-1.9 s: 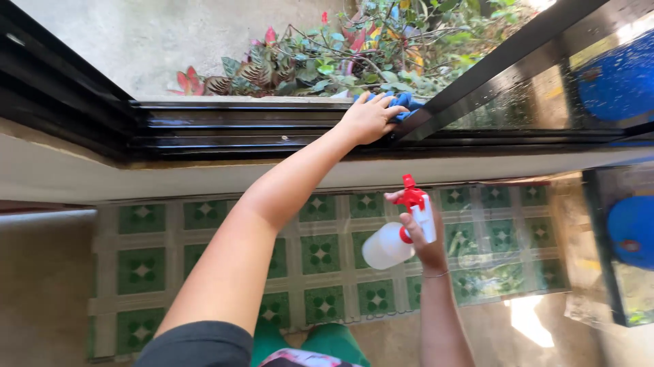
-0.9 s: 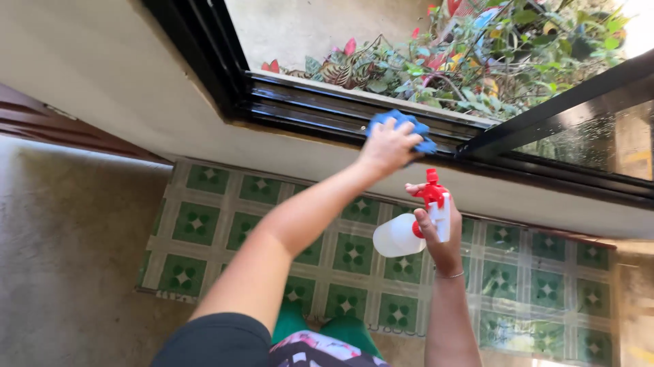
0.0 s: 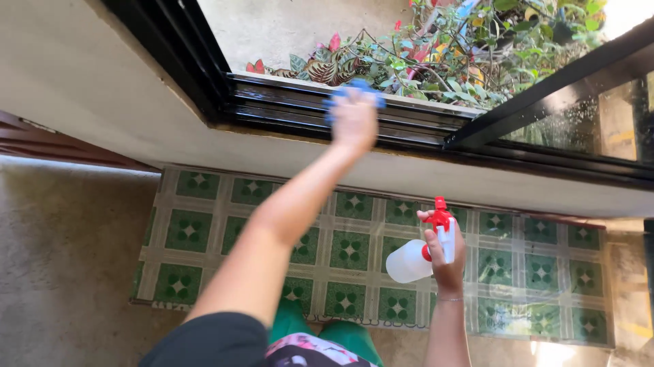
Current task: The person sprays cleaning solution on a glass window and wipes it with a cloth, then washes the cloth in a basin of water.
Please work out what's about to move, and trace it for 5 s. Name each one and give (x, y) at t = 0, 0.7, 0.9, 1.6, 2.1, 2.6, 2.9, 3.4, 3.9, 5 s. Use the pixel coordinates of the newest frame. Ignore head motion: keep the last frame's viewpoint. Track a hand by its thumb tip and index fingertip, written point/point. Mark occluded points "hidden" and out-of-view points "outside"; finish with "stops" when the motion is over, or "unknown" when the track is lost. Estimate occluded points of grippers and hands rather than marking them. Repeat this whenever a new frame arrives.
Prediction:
blue cloth: (357, 97) (490, 86) (499, 66) (411, 83) (470, 141) (319, 124) (240, 103) (211, 293) outside outside
white spray bottle with red nozzle: (418, 256) (456, 227) (468, 232) (490, 258) (461, 268) (385, 242) (334, 257) (347, 300) outside outside
left hand: (366, 106)/(366, 103) (492, 99)/(489, 80) (489, 88)/(509, 67) (399, 92)/(406, 91) (480, 167)/(491, 153) (313, 136)/(316, 121) (238, 116)/(241, 111) (211, 289)/(200, 280) outside outside
right hand: (428, 229)/(431, 214) (481, 209)/(486, 192) (493, 213)/(495, 196) (514, 242)/(517, 229) (490, 249)/(496, 233) (390, 212)/(394, 190) (329, 230)/(333, 204) (334, 271)/(330, 245) outside outside

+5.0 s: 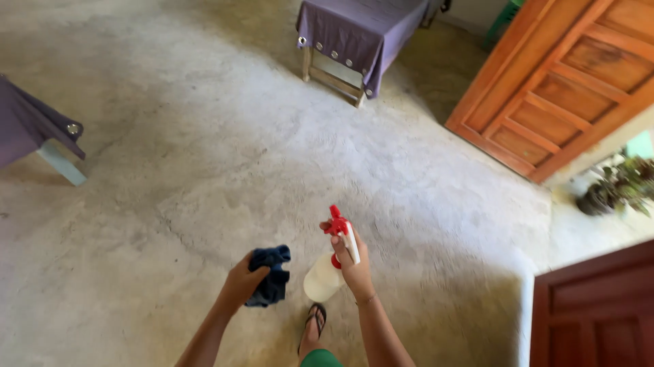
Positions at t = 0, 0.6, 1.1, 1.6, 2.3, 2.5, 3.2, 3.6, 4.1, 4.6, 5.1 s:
blue cloth: (269, 274) (248, 134) (229, 39) outside outside outside outside outside outside outside outside
white spray bottle with red nozzle: (328, 272) (280, 109) (254, 26) outside outside outside outside outside outside outside outside
left hand: (265, 268)/(262, 252) (245, 127)/(241, 124) (224, 34)/(222, 33) outside outside outside outside outside outside outside outside
right hand: (333, 237)/(331, 223) (276, 84)/(272, 80) (253, 7)/(253, 6) outside outside outside outside outside outside outside outside

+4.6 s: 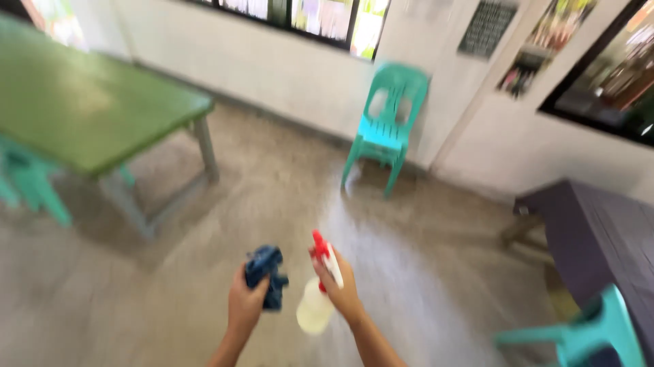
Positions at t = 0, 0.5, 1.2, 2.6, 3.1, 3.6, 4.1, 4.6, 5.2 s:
blue cloth: (266, 275) (279, 138) (286, 32) outside outside outside (400, 3) (408, 7) outside
white spray bottle with red nozzle: (317, 300) (307, 149) (312, 41) outside outside (376, 4) (394, 9) (403, 15) (368, 2)
left hand: (266, 272)/(258, 256) (278, 138)/(274, 130) (287, 30)/(281, 23) outside outside outside (400, 3)/outside (407, 8)/outside outside
right hand: (317, 262)/(315, 248) (310, 128)/(310, 123) (315, 21)/(316, 17) outside outside outside outside (418, 1)/outside outside

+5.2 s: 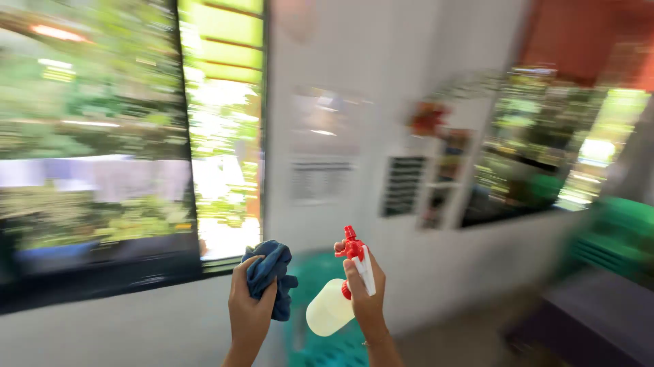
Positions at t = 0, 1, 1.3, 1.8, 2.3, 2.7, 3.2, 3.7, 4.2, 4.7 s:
blue cloth: (271, 276) outside hidden hidden hidden hidden hidden hidden hidden hidden
white spray bottle with red nozzle: (334, 302) outside outside outside hidden hidden hidden hidden hidden hidden
right hand: (348, 261)/(343, 245) outside outside outside unknown

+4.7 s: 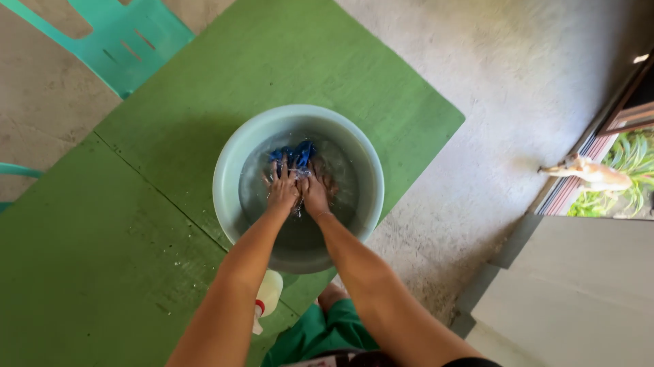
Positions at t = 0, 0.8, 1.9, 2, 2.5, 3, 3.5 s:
blue cloth: (293, 158) (290, 180) (302, 173) (316, 169) (298, 190) (303, 186) (296, 176)
left hand: (300, 177)/(296, 158) (287, 167)/(289, 176) (293, 159)/(302, 165) (304, 161)/(311, 170) (282, 171)/(281, 170) (300, 177)/(298, 172) (292, 172)/(298, 177)
right hand: (303, 179)/(310, 162) (294, 168)/(297, 179) (300, 174)/(303, 176) (302, 170)/(308, 174) (319, 162)/(326, 157) (319, 167)/(327, 161) (291, 175)/(296, 183)

